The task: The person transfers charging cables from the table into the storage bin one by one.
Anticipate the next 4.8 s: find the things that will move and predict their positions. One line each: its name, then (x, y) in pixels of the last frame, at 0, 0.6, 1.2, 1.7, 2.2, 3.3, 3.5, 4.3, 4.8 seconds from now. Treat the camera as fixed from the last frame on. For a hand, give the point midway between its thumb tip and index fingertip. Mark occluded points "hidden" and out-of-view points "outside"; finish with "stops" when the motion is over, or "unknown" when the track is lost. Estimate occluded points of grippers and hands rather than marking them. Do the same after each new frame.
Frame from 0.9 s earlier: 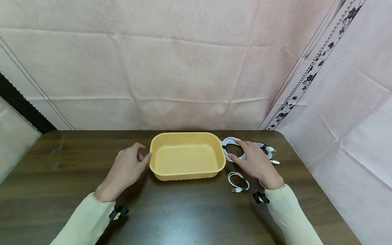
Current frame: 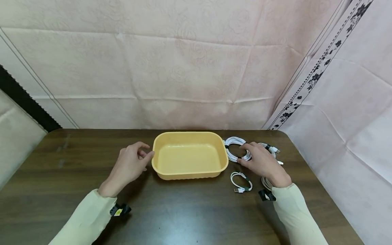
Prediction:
small coiled white cable with green tie: (241, 182) (241, 182) (241, 182) (241, 182) (241, 182) (241, 181) (241, 179) (243, 176) (244, 173)
right hand: (238, 155) (239, 161) (240, 168) (241, 173) (241, 176) (241, 173) (241, 172) (243, 169) (244, 165)

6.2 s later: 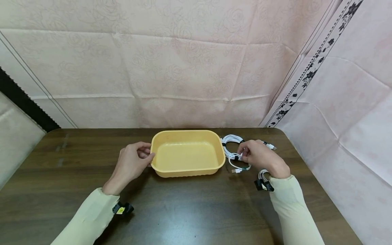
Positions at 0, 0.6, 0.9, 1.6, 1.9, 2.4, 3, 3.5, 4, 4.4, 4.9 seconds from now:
small coiled white cable with green tie: (239, 163) (239, 160) (239, 158) (236, 155) (235, 153) (235, 151) (233, 149) (231, 147) (229, 145) (227, 143) (225, 141)
right hand: (240, 157) (240, 154) (240, 152) (237, 149) (236, 149) (236, 146) (235, 144) (234, 141) (230, 139) (229, 138) (226, 137)

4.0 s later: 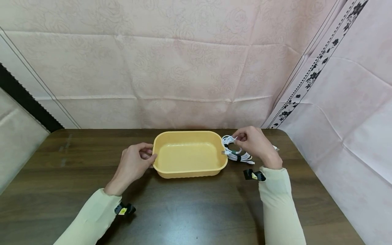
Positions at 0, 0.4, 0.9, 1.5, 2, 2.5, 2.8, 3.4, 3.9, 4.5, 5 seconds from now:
small coiled white cable with green tie: (232, 146) (230, 144) (228, 142) (225, 142) (222, 143) (220, 142) (218, 142) (216, 142) (214, 141) (211, 142) (210, 143)
right hand: (233, 140) (231, 139) (229, 138) (226, 138) (224, 138) (222, 138) (220, 138) (217, 137) (216, 137) (213, 138) (211, 139)

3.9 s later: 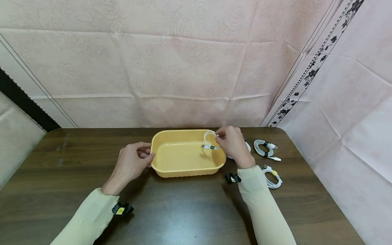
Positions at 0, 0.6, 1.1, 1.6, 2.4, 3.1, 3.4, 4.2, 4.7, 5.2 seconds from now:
small coiled white cable with green tie: (212, 140) (209, 141) (208, 142) (207, 143) (206, 145) (206, 145) stops
right hand: (214, 136) (212, 136) (210, 137) (209, 139) (209, 141) (210, 144) stops

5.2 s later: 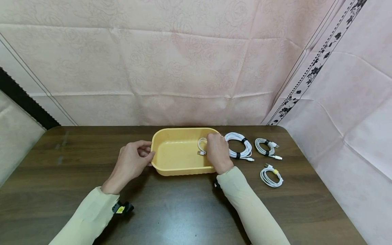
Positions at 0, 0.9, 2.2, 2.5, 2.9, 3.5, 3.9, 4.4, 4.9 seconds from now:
right hand: (210, 143) (209, 146) (204, 145) (205, 147) (206, 146) (208, 147) (210, 148) (214, 148) (217, 150)

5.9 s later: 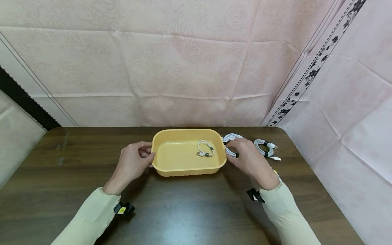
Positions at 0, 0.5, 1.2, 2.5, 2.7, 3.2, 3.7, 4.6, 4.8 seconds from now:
right hand: (224, 151) (229, 154) (237, 156) (249, 160) (250, 162) (253, 164) (256, 166) (261, 167) (263, 167)

